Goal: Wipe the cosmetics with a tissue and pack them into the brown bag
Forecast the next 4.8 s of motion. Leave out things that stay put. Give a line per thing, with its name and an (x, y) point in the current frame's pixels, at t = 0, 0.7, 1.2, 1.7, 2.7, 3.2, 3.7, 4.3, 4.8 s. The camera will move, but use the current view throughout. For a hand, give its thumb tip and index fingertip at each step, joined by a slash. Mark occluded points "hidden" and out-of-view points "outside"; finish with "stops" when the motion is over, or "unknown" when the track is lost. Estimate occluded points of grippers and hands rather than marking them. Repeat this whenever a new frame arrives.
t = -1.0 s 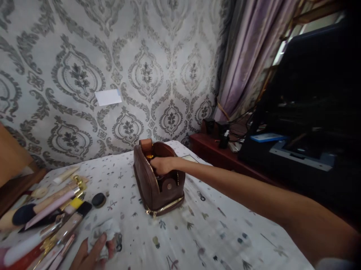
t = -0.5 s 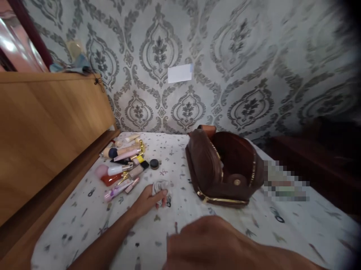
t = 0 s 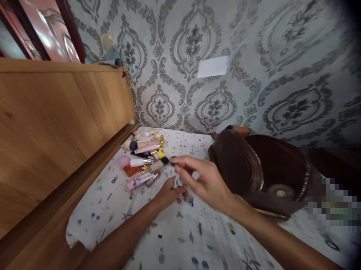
white tissue: (179, 184) (174, 179) (175, 188) (176, 190) (179, 171) (186, 176) (189, 179) (195, 184) (204, 190)
beige jar with navy lid: (131, 146) (131, 146) (130, 145) (129, 141) (180, 189) (191, 182) (186, 183) (190, 191) (188, 188)
left hand: (185, 185)/(187, 188) (174, 167)/(181, 178) (177, 168)/(181, 182) (177, 171)/(186, 180) (177, 171)/(179, 176) (192, 186)/(191, 174) unknown
right hand: (180, 168)/(169, 165) (180, 154)/(179, 151) (131, 146)/(134, 141) (129, 146)/(130, 138) (177, 199)/(179, 180) (195, 185)/(196, 183) (205, 189)/(196, 182) (184, 198)/(189, 184) (189, 195)/(187, 186)

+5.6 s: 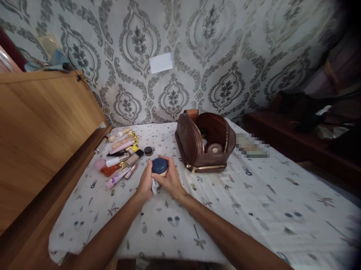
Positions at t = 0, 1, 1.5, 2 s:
white tissue: (154, 185) (148, 185) (166, 158) (156, 181)
beige jar with navy lid: (160, 167) (151, 171) (155, 165) (158, 159)
left hand: (149, 158)/(157, 160) (141, 156)/(150, 161) (164, 170)/(167, 158) (149, 159)/(159, 165)
right hand: (152, 173)/(160, 157) (153, 172)/(153, 163) (163, 161)/(161, 162) (156, 165)/(165, 154)

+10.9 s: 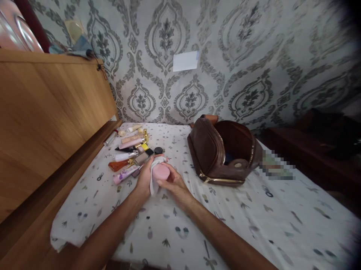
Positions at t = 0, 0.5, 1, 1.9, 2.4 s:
white tissue: (153, 174) (156, 177) (149, 179) (168, 162) (157, 166)
round pink jar: (161, 173) (163, 173) (158, 174) (169, 171) (161, 175)
left hand: (155, 154)/(161, 157) (158, 157)/(159, 160) (153, 154)/(155, 162) (162, 167)/(165, 159) (155, 157)/(162, 161)
right hand: (157, 180)/(159, 163) (159, 179)/(162, 158) (154, 184)/(159, 165) (173, 164)/(160, 167) (160, 180)/(154, 170)

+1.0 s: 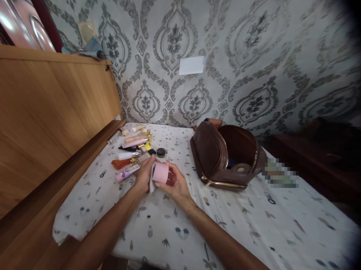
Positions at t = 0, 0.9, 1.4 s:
white tissue: (152, 178) (171, 163) (161, 166)
round pink jar: (161, 173) (173, 171) (164, 175)
left hand: (157, 154)/(159, 162) (165, 167)/(169, 159) (159, 157)/(165, 161)
right hand: (156, 183)/(162, 165) (176, 164)/(163, 167) (164, 179)/(157, 169)

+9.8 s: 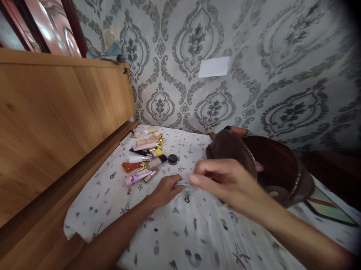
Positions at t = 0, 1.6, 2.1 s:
small yellow container: (159, 151) (169, 147) (171, 179)
right hand: (193, 181)/(202, 191) (163, 151)/(167, 143) (165, 185)/(169, 172)

